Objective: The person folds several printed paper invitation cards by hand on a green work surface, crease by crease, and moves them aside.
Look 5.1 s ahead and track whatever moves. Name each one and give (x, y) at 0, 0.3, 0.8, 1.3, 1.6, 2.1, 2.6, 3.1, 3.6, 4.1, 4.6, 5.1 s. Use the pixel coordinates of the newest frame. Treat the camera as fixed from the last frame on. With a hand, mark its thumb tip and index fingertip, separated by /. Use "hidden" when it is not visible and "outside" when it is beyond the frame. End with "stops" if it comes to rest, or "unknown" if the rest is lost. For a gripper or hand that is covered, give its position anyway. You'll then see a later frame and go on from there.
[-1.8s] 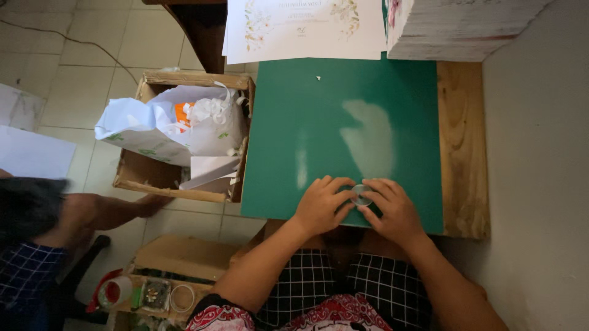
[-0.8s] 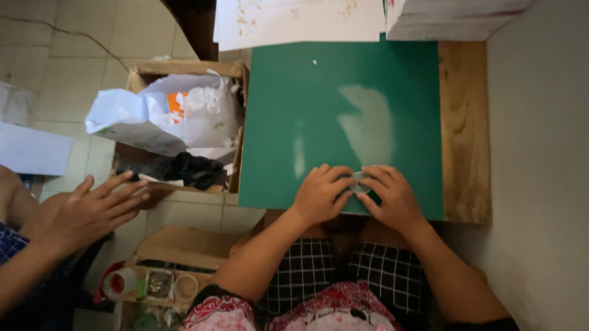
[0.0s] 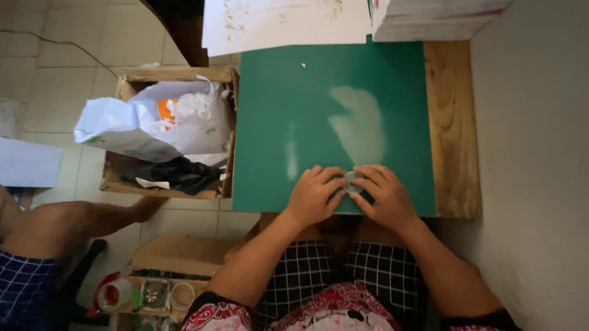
right hand: (354, 195)/(355, 180) (353, 193)/(355, 179) (354, 194)/(356, 179) (354, 190)/(355, 178) (355, 192)/(354, 181) (355, 192)/(353, 183) (358, 191)/(358, 180) (362, 189)/(360, 178) (362, 189)/(363, 180) (364, 187)/(366, 178) (362, 188)/(364, 181) (355, 187)/(355, 176)

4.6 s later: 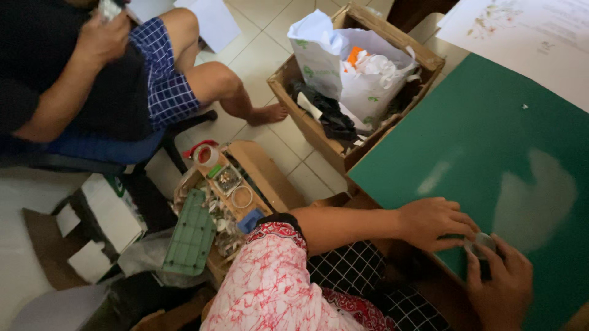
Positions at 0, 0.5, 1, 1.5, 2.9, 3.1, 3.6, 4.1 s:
left hand: (459, 246)/(470, 241) (464, 239)/(476, 233) stops

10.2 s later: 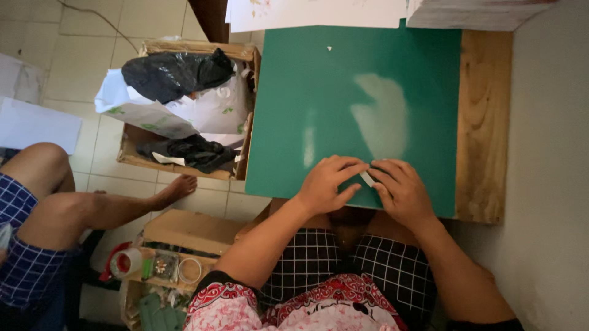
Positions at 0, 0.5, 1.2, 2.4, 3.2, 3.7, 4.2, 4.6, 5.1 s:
small clear round plastic lid: (367, 178) (364, 175) (369, 177) (369, 177) (371, 176) (374, 176) (376, 175) (379, 179) (381, 177)
left hand: (358, 187)/(366, 167) (362, 190)/(359, 178) (360, 193)/(365, 179) (359, 193)/(365, 181) (361, 192)/(366, 179) (364, 192)/(371, 178) (366, 189)/(372, 183) (365, 188)/(373, 176) (365, 188)/(373, 174)
right hand: (375, 184)/(372, 170) (369, 190)/(372, 164) (367, 190)/(373, 161) (367, 190)/(374, 161) (369, 189)/(376, 160) (372, 191)/(378, 161) (375, 190)/(378, 161) (373, 194)/(383, 182) (376, 190)/(384, 187)

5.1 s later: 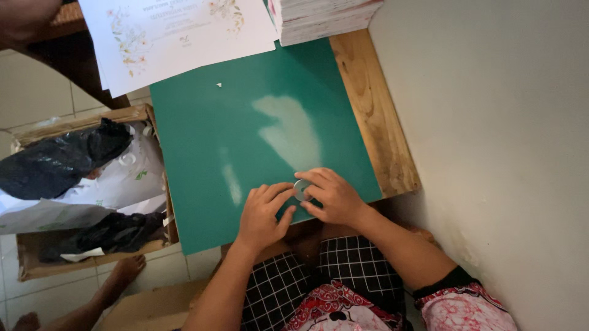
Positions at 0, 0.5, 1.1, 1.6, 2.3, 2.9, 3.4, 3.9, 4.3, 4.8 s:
right hand: (305, 204)/(310, 198) (303, 204)/(305, 194) (302, 203)/(303, 193) stops

